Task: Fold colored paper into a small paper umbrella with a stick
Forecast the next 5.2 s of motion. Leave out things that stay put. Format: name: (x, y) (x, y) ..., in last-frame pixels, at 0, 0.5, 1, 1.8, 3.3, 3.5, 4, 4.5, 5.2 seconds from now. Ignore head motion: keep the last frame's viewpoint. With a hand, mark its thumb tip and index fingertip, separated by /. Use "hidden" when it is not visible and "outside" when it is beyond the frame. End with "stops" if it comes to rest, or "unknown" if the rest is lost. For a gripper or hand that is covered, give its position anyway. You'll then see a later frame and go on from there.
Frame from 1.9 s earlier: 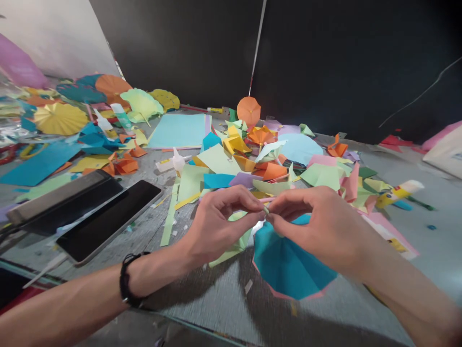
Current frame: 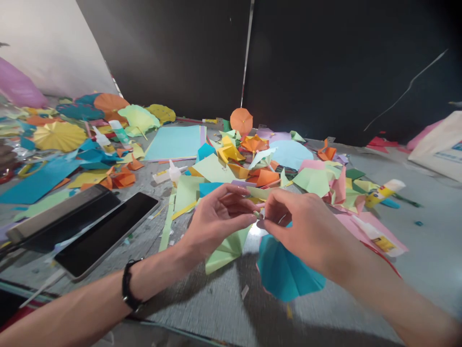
blue and pink paper umbrella with stick: (287, 268) (295, 251) (284, 188) (270, 188) (267, 193) (263, 191) (271, 196) (272, 195) (262, 193)
left hand: (260, 216)/(249, 197) (260, 219)/(248, 202) (258, 216)/(244, 205) (263, 228)/(249, 213) (266, 239)/(255, 216) (267, 235)/(255, 218) (268, 238)/(260, 231) stops
right hand: (267, 219)/(272, 223) (279, 215)/(271, 222) (274, 215)/(257, 221) (263, 229)/(255, 224) (262, 238)/(261, 237) (262, 239)/(259, 234) (260, 237)/(260, 236) (260, 239)/(264, 239) (265, 242)/(266, 237)

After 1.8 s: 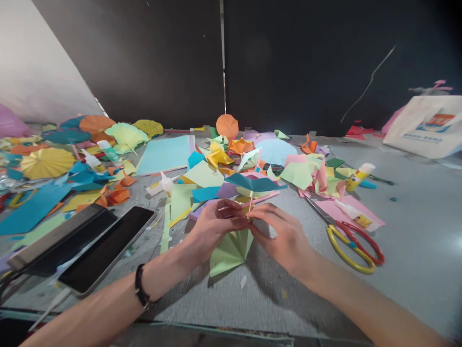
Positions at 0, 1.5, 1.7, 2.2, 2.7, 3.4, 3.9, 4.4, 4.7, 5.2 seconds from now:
blue and pink paper umbrella with stick: (254, 185) (252, 190) (248, 189) (256, 192) (257, 191) (248, 190) (249, 188) (255, 192) (263, 198) (268, 195)
left hand: (251, 221)/(239, 210) (254, 230)/(245, 212) (255, 227)/(245, 214) (256, 229)/(250, 225) (255, 229)/(249, 225) (257, 227)/(249, 226) (258, 223)/(249, 223) (259, 227)/(246, 227) (258, 233)/(246, 228) (259, 230)/(247, 224)
right hand: (252, 223)/(244, 218) (253, 231)/(250, 230) (252, 232)/(249, 227) (251, 230)/(250, 229) (250, 231)/(254, 231) (255, 234)/(256, 229) (249, 228)/(252, 226) (258, 210)/(254, 209) (254, 212)/(251, 213) (256, 210)/(253, 215)

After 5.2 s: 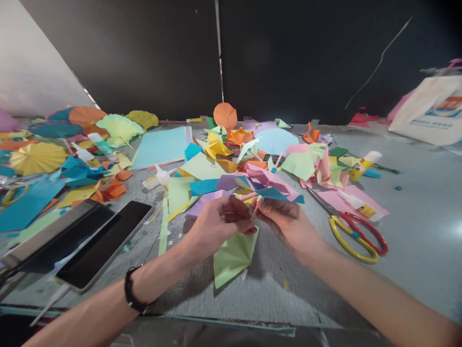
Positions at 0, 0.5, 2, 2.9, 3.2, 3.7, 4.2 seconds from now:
blue and pink paper umbrella with stick: (269, 186) (262, 182) (290, 208) (291, 205) (280, 196) (288, 203) (280, 210)
left hand: (259, 223)/(247, 217) (243, 212)/(240, 213) (245, 216)/(252, 219) (248, 214)/(251, 218) (244, 211)/(245, 217) (247, 214)/(245, 220) (248, 215)/(250, 218)
right hand: (256, 203)/(253, 207) (308, 195)/(301, 192) (299, 210)/(306, 220) (301, 204)/(289, 204) (310, 197)/(296, 184) (306, 202)/(289, 190) (299, 211)/(283, 199)

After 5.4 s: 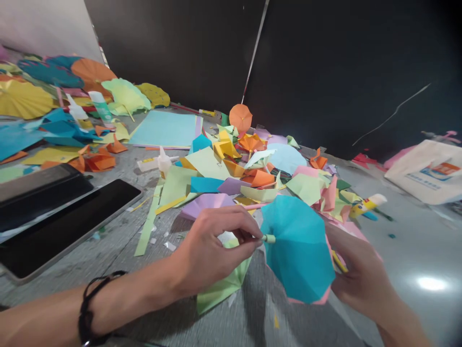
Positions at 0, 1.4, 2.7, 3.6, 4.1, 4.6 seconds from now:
blue and pink paper umbrella with stick: (297, 249) (280, 271) (285, 267) (297, 240) (273, 224) (270, 224)
left hand: (256, 241)/(263, 246) (259, 257)/(268, 258) (258, 255)/(266, 257) (261, 226)/(254, 227) (256, 213)/(248, 216) (277, 197)/(261, 197)
right hand: (308, 253)/(295, 238) (288, 257)/(281, 258) (291, 257)/(286, 253) (304, 243)/(292, 233) (360, 232)/(350, 221) (273, 204)/(264, 197)

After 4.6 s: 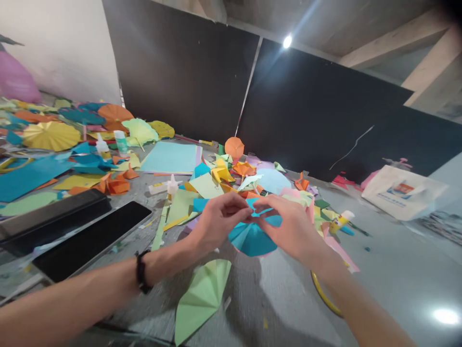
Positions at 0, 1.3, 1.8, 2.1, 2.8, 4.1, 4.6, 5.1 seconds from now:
blue and pink paper umbrella with stick: (256, 231) (283, 208) (283, 203) (285, 205) (288, 211) (283, 212) (280, 216) (288, 215)
left hand: (258, 210)/(249, 212) (297, 183)/(291, 179) (288, 182)/(288, 176) (285, 183)/(291, 182) (294, 185)/(293, 180) (299, 188)/(287, 185) (300, 190)/(287, 187) (308, 197)/(293, 193)
right hand: (258, 217)/(251, 212) (295, 186)/(284, 177) (294, 178)/(290, 176) (295, 177)/(294, 178) (299, 177)/(297, 179) (304, 178)/(306, 184) (305, 186)/(301, 190) (303, 185)/(297, 189)

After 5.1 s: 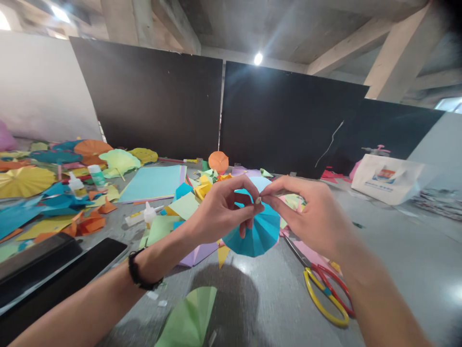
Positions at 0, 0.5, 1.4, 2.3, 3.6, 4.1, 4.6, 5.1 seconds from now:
blue and pink paper umbrella with stick: (253, 228) (253, 233) (266, 262) (269, 261) (244, 248) (249, 264) (257, 257) (259, 257)
left hand: (269, 206)/(256, 203) (267, 212)/(257, 207) (270, 221)/(268, 220) (266, 215)/(270, 222) (210, 226)/(210, 229) (215, 244)/(213, 245) (217, 254)/(217, 250) (218, 261)/(221, 264)
right hand: (264, 194)/(260, 199) (269, 200)/(265, 207) (275, 216)/(275, 221) (291, 200)/(284, 200) (279, 236)/(264, 232) (260, 275)/(252, 270) (268, 271)/(257, 255) (270, 262)/(261, 254)

